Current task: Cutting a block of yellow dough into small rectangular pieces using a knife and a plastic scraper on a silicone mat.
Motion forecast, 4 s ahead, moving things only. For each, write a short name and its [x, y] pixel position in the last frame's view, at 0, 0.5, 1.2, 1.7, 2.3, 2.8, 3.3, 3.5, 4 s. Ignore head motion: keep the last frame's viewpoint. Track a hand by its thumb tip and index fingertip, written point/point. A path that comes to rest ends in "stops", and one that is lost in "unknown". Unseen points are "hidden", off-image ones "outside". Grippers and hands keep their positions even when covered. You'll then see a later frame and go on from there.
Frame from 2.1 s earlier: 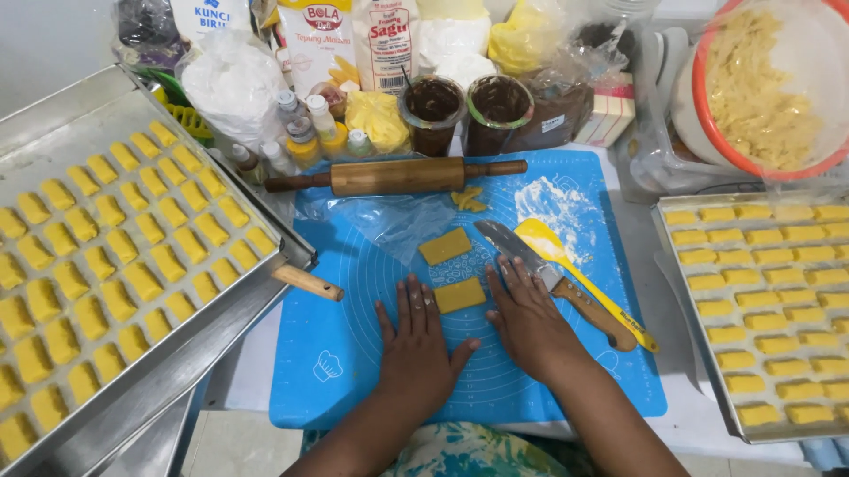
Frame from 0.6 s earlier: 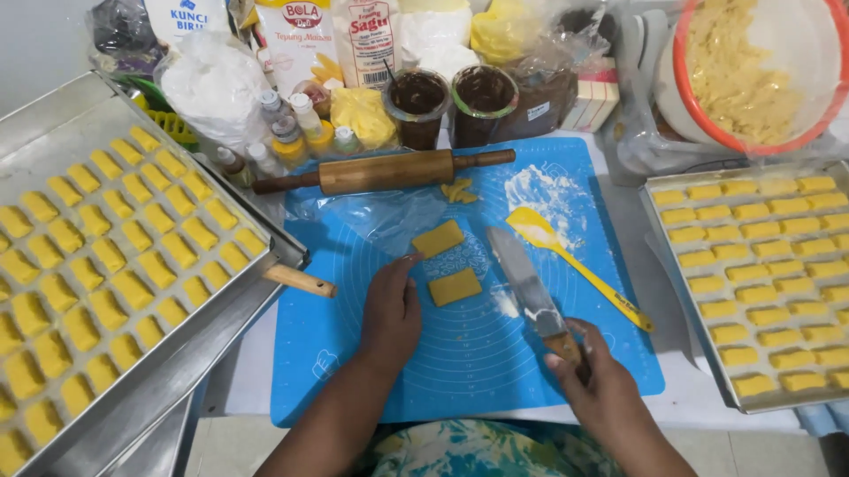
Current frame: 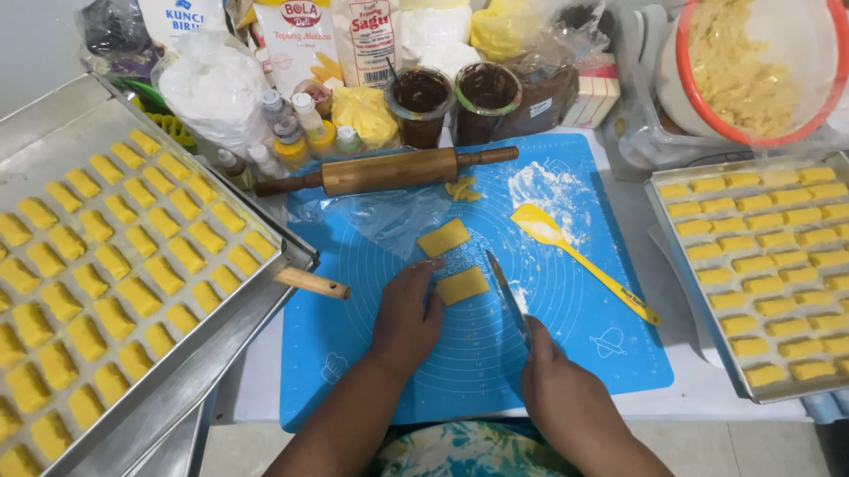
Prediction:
knife with wooden handle: [523, 325] [504, 323] stops
left hand: [437, 289]/[444, 261] [460, 304]/[455, 258] [458, 300]/[457, 260] [458, 300]/[456, 259] [459, 301]/[457, 262] [457, 301]/[457, 261] [471, 294]/[464, 244] stops
right hand: [530, 369]/[529, 318] [518, 381]/[505, 309] [514, 382]/[504, 309] [517, 383]/[505, 309] [516, 383]/[504, 309] [516, 382]/[504, 311] [513, 376]/[503, 309] stops

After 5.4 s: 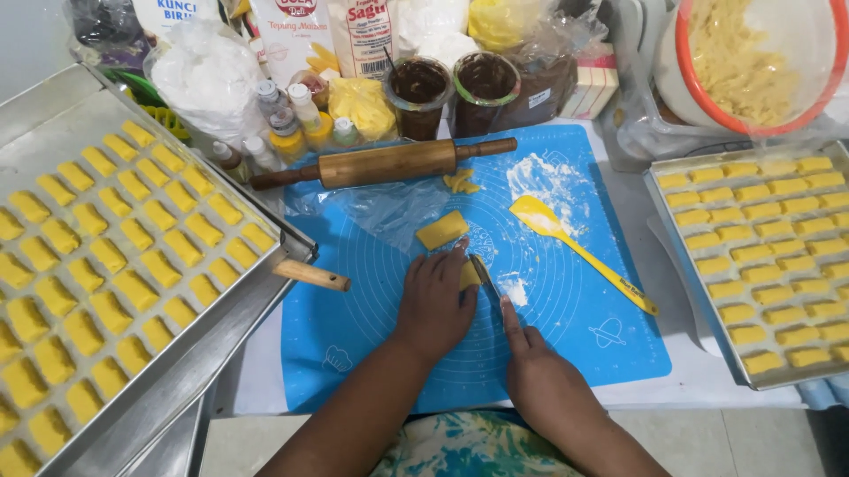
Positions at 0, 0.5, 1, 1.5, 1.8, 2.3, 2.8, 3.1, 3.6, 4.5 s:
knife with wooden handle: [504, 311] [505, 311] [530, 315] [521, 309] [559, 302] [511, 320] [506, 319] [503, 317] [500, 314] [550, 292]
left hand: [473, 285]/[467, 242] [475, 286]/[465, 240] [474, 289]/[463, 237] [462, 299]/[447, 245] [462, 298]/[444, 244] [461, 296]/[446, 244] [460, 293]/[445, 243] [459, 292]/[446, 245] [460, 292]/[445, 242] [461, 294]/[453, 260]
right hand: [518, 364]/[507, 298] [517, 362]/[506, 298] [532, 351]/[536, 289] [525, 352]/[527, 285] [554, 319]/[563, 262] [518, 355]/[512, 296] [517, 360]/[507, 299] [514, 360]/[503, 300] [510, 358]/[502, 300] [551, 297]/[545, 253]

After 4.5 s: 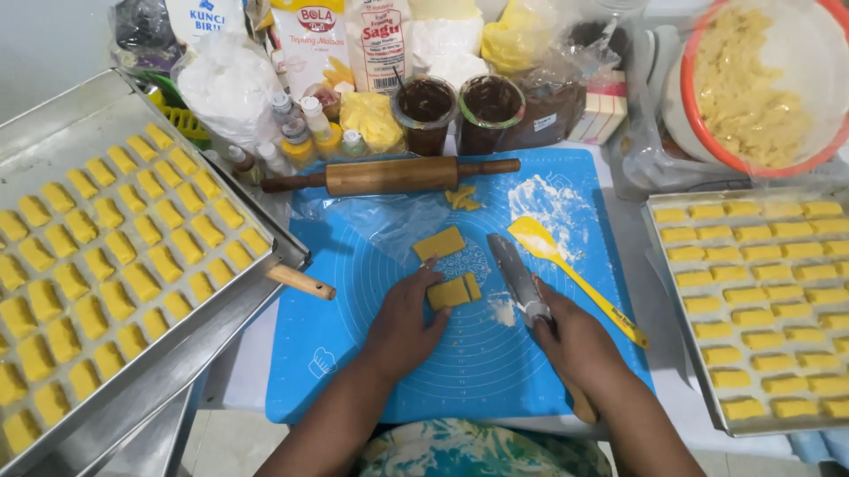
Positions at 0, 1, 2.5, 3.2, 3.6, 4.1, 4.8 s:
knife with wooden handle: [536, 315] [513, 267] [535, 312] [483, 332] [472, 327] stops
left hand: [447, 310]/[443, 276] [444, 301]/[437, 266] [446, 312]/[444, 265] [455, 304]/[446, 251] stops
right hand: [537, 321]/[536, 276] [489, 277]/[466, 265] [534, 325]/[552, 292] [495, 386]/[491, 315] [483, 384]/[477, 316] stops

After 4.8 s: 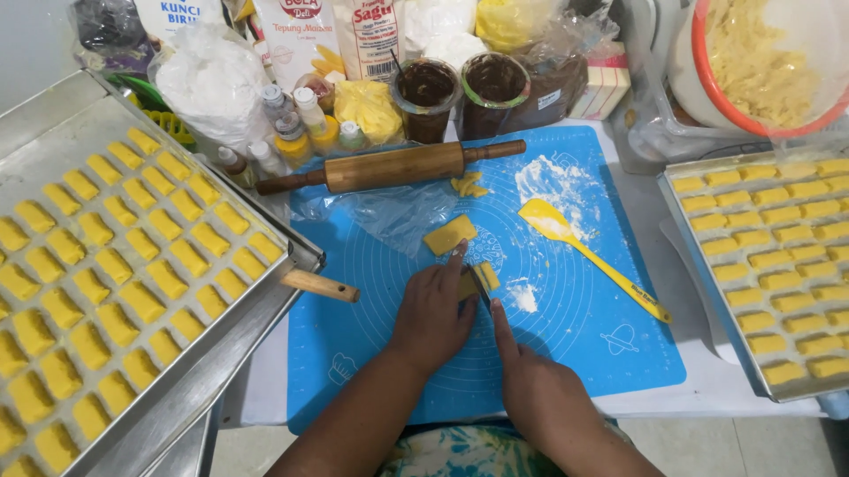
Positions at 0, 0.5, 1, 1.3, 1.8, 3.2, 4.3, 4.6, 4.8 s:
left hand: [475, 297]/[465, 243] [476, 296]/[463, 243] [476, 296]/[463, 242] [478, 297]/[462, 242] [477, 297]/[463, 242] [466, 302]/[446, 244] stops
right hand: [511, 373]/[495, 306] [514, 375]/[498, 308] [511, 372]/[496, 305] [516, 376]/[496, 306] [519, 388]/[500, 312] [499, 376]/[487, 306] stops

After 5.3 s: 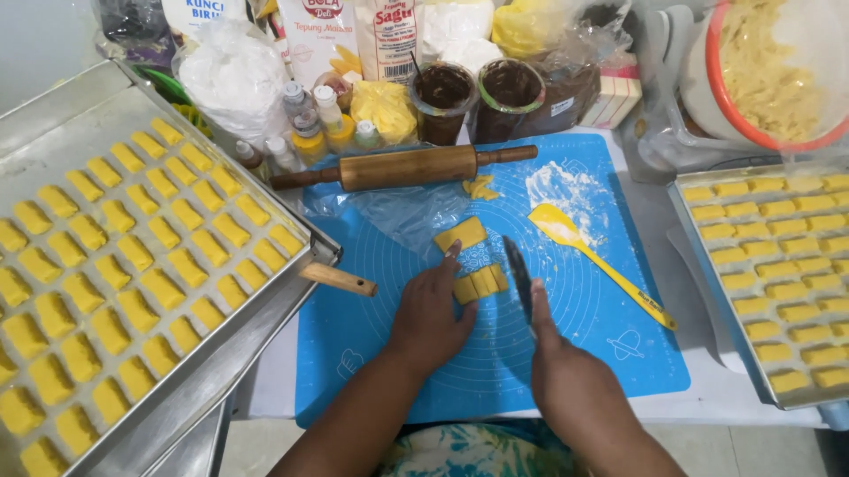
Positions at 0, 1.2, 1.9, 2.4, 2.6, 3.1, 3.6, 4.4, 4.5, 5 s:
knife with wooden handle: [531, 311] [490, 322] [485, 323] [486, 322] [496, 323] [478, 324] [477, 325] [474, 325] [474, 323] [512, 343]
left hand: [475, 303]/[456, 244] [469, 304]/[455, 246] [470, 303]/[457, 247] [470, 304]/[456, 245] [469, 306]/[452, 245] [461, 307]/[444, 244] [461, 305]/[445, 244] [462, 306]/[446, 243] [461, 304]/[446, 244] [452, 300]/[439, 240]
right hand: [539, 361]/[539, 283] [509, 384]/[494, 308] [505, 381]/[489, 310] [509, 389]/[489, 314] [512, 382]/[501, 303] [502, 386]/[482, 310] [491, 385]/[482, 312] [492, 378]/[476, 312] [492, 378]/[475, 308] [521, 389]/[515, 309]

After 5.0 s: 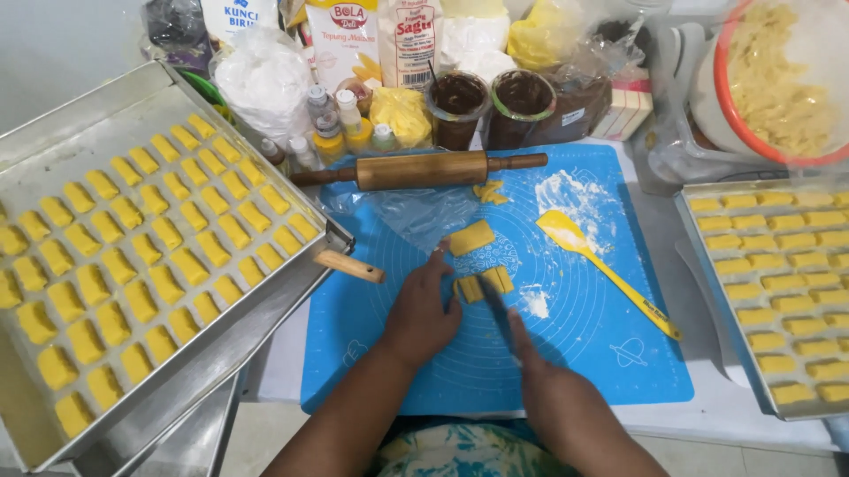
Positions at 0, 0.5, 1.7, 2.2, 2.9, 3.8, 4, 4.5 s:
knife with wooden handle: [512, 342] [576, 327] [579, 324] [587, 276] [572, 242] [574, 293] [588, 277] [576, 314]
thin yellow dough offcut: [456, 289] [455, 289] [525, 199] stops
left hand: [455, 298]/[445, 239] [464, 298]/[451, 242] [493, 200]/[489, 161] [446, 292]/[443, 250] [446, 290]/[443, 246] [439, 248]/[439, 212] [439, 238]/[442, 204] [488, 244]/[478, 198]
right hand: [519, 387]/[517, 309] [581, 318]/[589, 271] [582, 313]/[585, 272] [586, 277]/[575, 269] [570, 249]/[565, 240] [591, 303]/[561, 287] [591, 279]/[592, 277] [575, 293]/[570, 304]

